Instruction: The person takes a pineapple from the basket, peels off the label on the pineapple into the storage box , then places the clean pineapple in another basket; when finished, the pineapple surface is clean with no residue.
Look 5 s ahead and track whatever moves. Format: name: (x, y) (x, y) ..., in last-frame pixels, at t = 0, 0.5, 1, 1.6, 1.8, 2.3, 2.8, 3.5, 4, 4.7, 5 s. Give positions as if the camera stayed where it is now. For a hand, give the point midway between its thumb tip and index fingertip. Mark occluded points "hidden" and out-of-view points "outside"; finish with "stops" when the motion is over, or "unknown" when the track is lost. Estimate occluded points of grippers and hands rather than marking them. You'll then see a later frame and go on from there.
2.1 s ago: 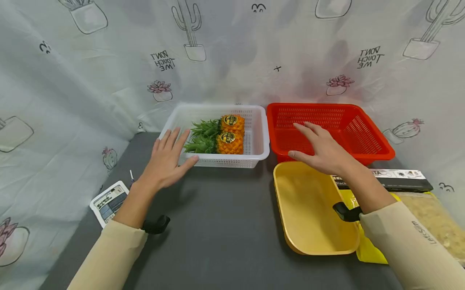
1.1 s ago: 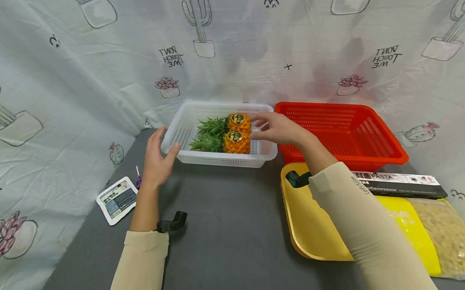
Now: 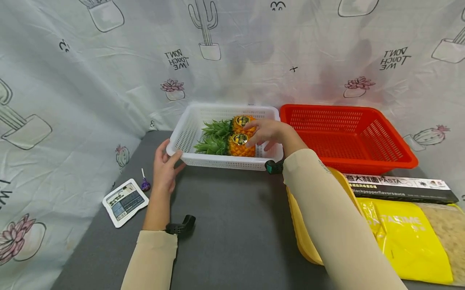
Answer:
small orange pineapple with green crown: (232, 145) (232, 145) (231, 145) (232, 145) (233, 145) (235, 143) (235, 138) (238, 141) (236, 158) (236, 186) (235, 191)
round black and yellow label: (240, 139) (240, 139) (239, 140) (239, 139) (241, 137) (244, 132) (246, 128) (250, 132) (249, 149) (247, 177) (245, 182)
right hand: (242, 138) (241, 141) (239, 141) (241, 141) (243, 140) (246, 135) (248, 130) (253, 134) (252, 152) (249, 178) (247, 184)

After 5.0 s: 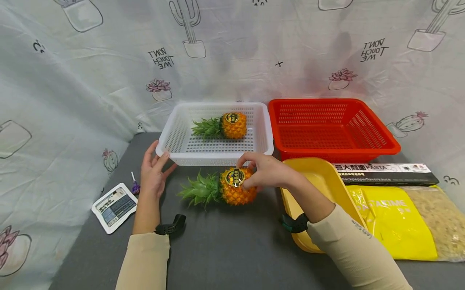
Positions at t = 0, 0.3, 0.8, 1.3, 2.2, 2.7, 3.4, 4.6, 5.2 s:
small orange pineapple with green crown: (225, 187) (227, 189) (231, 191) (231, 191) (231, 191) (234, 192) stops
round black and yellow label: (235, 177) (237, 179) (241, 181) stops
left hand: (158, 146) (158, 146) (158, 146) (154, 145) (198, 161) (231, 182) (235, 186) stops

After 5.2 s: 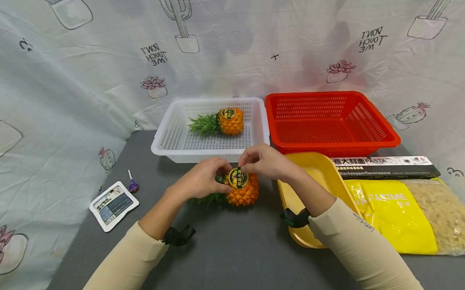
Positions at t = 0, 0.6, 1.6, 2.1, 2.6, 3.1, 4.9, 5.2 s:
round black and yellow label: (238, 177) (242, 173) (277, 169) (288, 170) (291, 176) (288, 182) stops
right hand: (239, 170) (243, 165) (281, 161) (291, 164) (294, 171) (289, 177) (277, 172) (269, 169)

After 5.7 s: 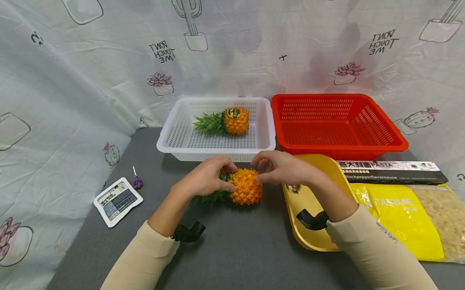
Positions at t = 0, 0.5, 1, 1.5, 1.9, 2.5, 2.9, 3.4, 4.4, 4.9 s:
small orange pineapple with green crown: (235, 187) (236, 186) (235, 186) (235, 185) (235, 186) (235, 184) (241, 179) (255, 162) (299, 124) (318, 112)
left hand: (235, 181) (234, 181) (234, 181) (233, 180) (233, 180) (229, 173) (200, 152) (172, 146) (157, 142) (158, 142)
right hand: (253, 174) (245, 181) (244, 183) (245, 183) (245, 183) (249, 179) (257, 174) (276, 157) (320, 118) (339, 105)

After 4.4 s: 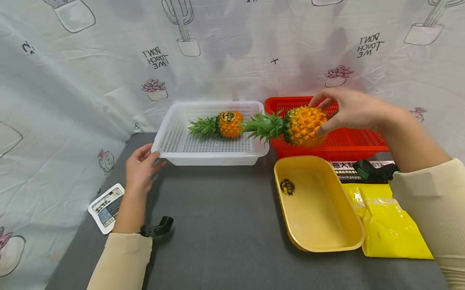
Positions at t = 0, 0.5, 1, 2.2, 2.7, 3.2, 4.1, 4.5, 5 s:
small orange pineapple with green crown: (290, 126) (308, 114) (317, 113) (314, 119) stops
right hand: (311, 120) (329, 106) (337, 106) (333, 114) (331, 117) (331, 113) (329, 100) (317, 91) (288, 93)

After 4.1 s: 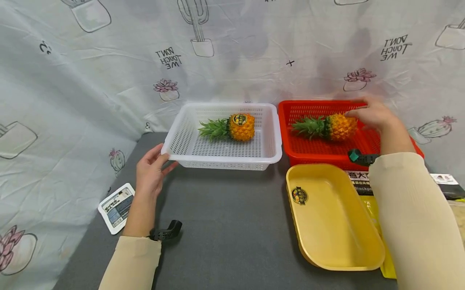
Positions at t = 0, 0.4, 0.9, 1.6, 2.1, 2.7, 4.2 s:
right hand: (349, 104) (336, 95) (305, 96) (262, 107) (252, 115) (249, 120) (243, 121)

